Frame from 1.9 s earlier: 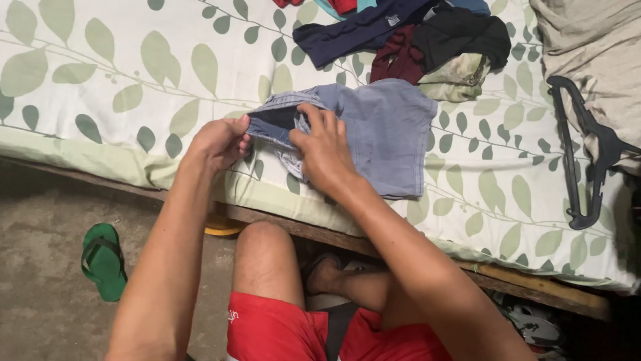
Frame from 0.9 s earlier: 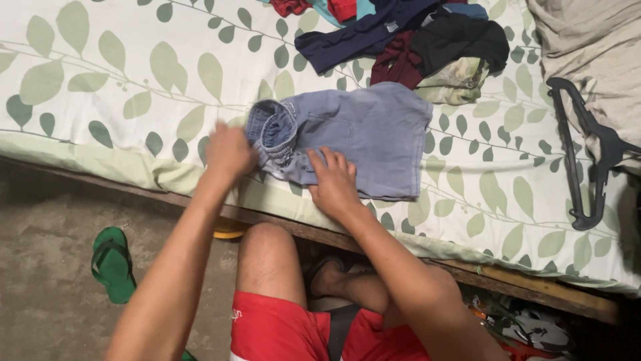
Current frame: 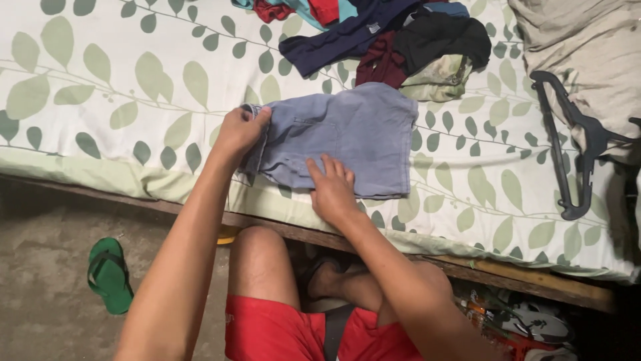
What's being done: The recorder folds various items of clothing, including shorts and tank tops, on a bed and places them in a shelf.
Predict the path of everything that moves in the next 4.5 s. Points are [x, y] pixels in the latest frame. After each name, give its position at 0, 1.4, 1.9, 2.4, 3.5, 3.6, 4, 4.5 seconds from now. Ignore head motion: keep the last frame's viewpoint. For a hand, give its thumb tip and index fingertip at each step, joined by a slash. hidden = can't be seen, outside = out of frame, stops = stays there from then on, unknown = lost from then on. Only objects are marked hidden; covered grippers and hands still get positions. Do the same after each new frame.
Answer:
light blue-grey shorts: [330, 138] [322, 146] [322, 142] [328, 145] [324, 145] [322, 145] [317, 138] [313, 137]
left hand: [268, 110]/[254, 125] [305, 139]/[295, 110] [304, 138]/[293, 109] [304, 137]/[294, 108] [305, 138]/[295, 110] [301, 140]/[291, 109] [251, 134]/[230, 139] [231, 121]/[233, 138]
right hand: [316, 193]/[310, 159] [333, 153]/[347, 131] [393, 120]/[421, 113] [393, 107]/[412, 93] [343, 165]/[362, 142] [344, 171]/[361, 147] [347, 176]/[361, 150] [347, 177]/[360, 151]

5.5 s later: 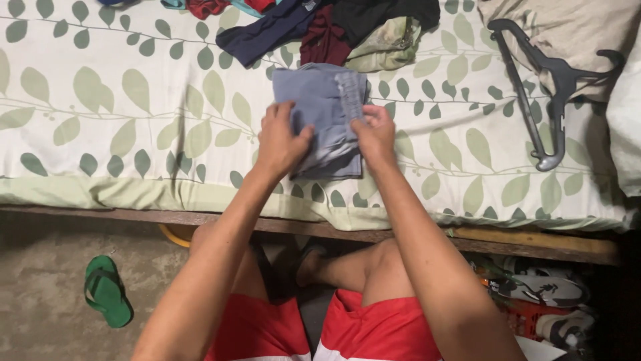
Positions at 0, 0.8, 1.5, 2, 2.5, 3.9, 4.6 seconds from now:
light blue-grey shorts: [319, 118] [317, 119] [326, 127] [322, 122] [324, 130] stops
left hand: [312, 130]/[293, 102] [305, 150]/[287, 140] [288, 144]/[281, 129] [293, 154]/[284, 142] [295, 148]/[283, 154] [328, 124]/[317, 97] [317, 100]/[289, 78]
right hand: [353, 122]/[362, 108] [341, 133]/[379, 140] [361, 130]/[365, 98] [372, 136]/[385, 132] [365, 151]/[366, 158] [333, 130]/[347, 105] [334, 130]/[351, 104]

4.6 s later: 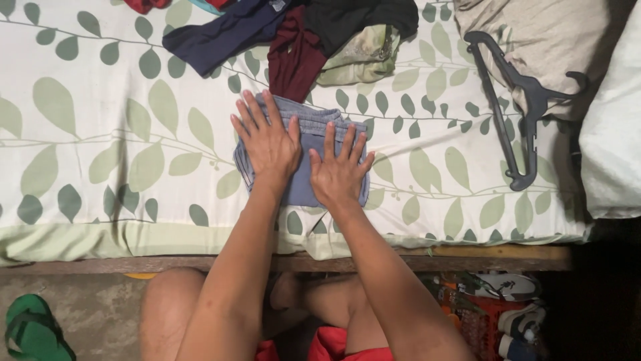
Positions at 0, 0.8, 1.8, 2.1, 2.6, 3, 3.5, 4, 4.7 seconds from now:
light blue-grey shorts: [303, 152] [311, 196] [356, 1] outside hidden hidden hidden hidden outside
left hand: [294, 118]/[262, 91] [281, 171]/[277, 155] [297, 7]/outside outside unknown
right hand: [313, 152]/[332, 124] [347, 180]/[348, 173] [391, 36]/[385, 16] outside unknown

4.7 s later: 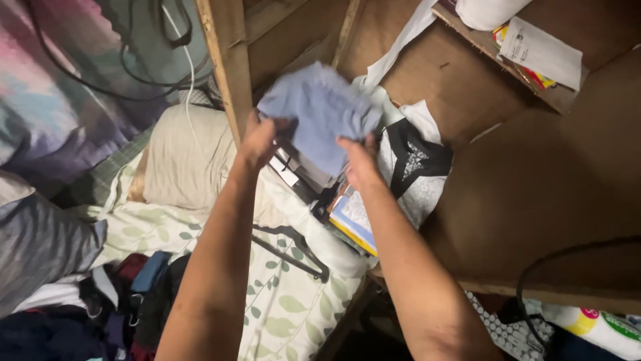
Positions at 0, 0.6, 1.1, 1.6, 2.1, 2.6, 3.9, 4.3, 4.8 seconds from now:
light blue-grey shorts: [319, 115] [313, 110] [272, 130] stops
navy blue garment: outside outside outside outside outside [125, 324] [108, 283] stops
left hand: [283, 122]/[274, 106] [298, 160]/[284, 129] [230, 243]/[213, 218] outside outside outside outside outside outside
right hand: [340, 135]/[358, 118] [340, 139]/[377, 127] [268, 212]/[266, 198] [176, 358]/[178, 343] outside outside outside outside outside

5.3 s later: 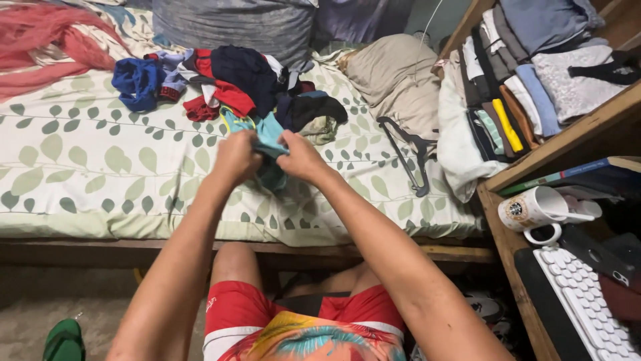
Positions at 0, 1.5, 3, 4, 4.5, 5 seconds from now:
turquoise tank top with yellow trim: [264, 145] [285, 186] [286, 156] [262, 168] [271, 151] [263, 145]
left hand: [254, 153]/[253, 148] [278, 141]/[277, 134] [241, 98]/[229, 103] [193, 119]/[191, 118] [247, 143]/[237, 120] [220, 182]/[192, 177]
right hand: [285, 154]/[283, 143] [281, 157]/[286, 137] [326, 151]/[331, 127] [345, 134]/[347, 140] [327, 128]/[345, 120] [310, 182]/[311, 182]

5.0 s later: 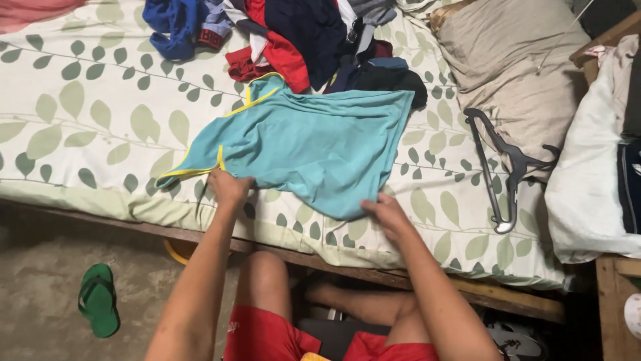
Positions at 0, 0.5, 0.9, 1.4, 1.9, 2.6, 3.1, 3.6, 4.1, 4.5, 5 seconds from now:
turquoise tank top with yellow trim: [311, 145] [313, 144] [312, 151] [311, 147] [308, 147] [315, 145] [313, 149] [318, 157] [316, 157] [307, 155] [308, 158]
left hand: [250, 179]/[218, 169] [244, 163]/[237, 161] [245, 187]/[236, 178] [238, 178]/[241, 163] [255, 191]/[260, 174] [260, 153]/[245, 144] [237, 168]/[228, 170] [257, 157]/[250, 155] [247, 170]/[233, 155] [168, 175]/[159, 175] [187, 170]/[177, 148]
right hand: [361, 204]/[361, 201] [400, 190]/[400, 193] [402, 210]/[417, 198] [398, 196]/[394, 178] [399, 212]/[398, 204] [393, 165]/[392, 161] [394, 189]/[395, 189] [401, 175]/[403, 173] [289, 197]/[294, 177] [275, 202]/[277, 175] [276, 204]/[278, 177]

